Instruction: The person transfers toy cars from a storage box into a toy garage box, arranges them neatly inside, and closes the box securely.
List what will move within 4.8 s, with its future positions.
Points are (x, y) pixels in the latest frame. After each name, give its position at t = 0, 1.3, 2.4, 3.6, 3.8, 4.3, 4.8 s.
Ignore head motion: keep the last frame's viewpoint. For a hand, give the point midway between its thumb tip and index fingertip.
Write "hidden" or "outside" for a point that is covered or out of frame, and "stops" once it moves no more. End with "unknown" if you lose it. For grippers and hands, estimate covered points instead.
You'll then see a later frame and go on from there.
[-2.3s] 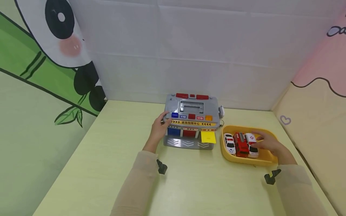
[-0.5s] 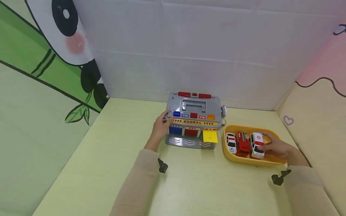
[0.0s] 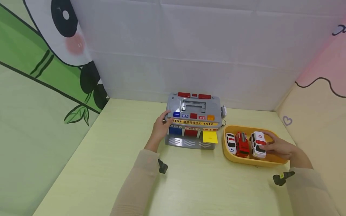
white toy ambulance: (258, 145) (242, 151) (219, 163) (207, 153) (206, 152) stops
right hand: (254, 139) (237, 144) (215, 155) (204, 145) (204, 144) (204, 141) (206, 141)

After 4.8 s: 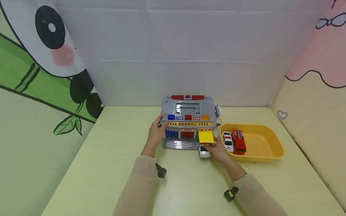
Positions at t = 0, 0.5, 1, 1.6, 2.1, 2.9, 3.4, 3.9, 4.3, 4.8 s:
right hand: (202, 141) (202, 138) (204, 141) (203, 143) (202, 145) (203, 140) (201, 142) (200, 144) (204, 136) (207, 134)

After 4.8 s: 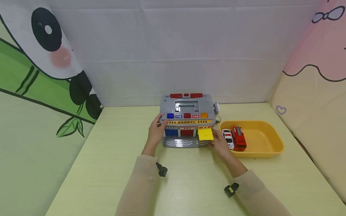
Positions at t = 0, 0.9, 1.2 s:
right hand: (207, 132) (205, 126) (201, 125)

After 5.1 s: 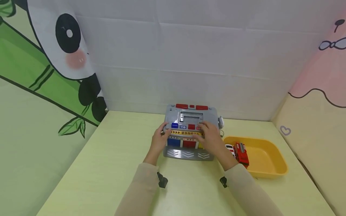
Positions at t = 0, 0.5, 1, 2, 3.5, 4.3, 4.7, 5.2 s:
right hand: (190, 130) (189, 126) (189, 126) (191, 125) (194, 126) (203, 127) (210, 129) (218, 133)

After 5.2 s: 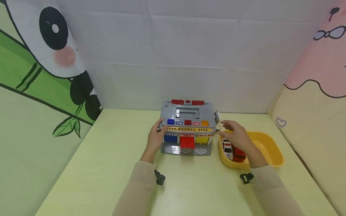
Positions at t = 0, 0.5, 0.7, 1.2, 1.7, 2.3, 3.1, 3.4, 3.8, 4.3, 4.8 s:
red toy fire truck: (239, 154) (239, 154) (239, 154) (239, 154) (238, 149) (236, 149) (235, 148) (237, 148) (240, 147) stops
right hand: (215, 128) (223, 130) (226, 132) (231, 138) (232, 145) (232, 146) (232, 144) (233, 145) (236, 143) stops

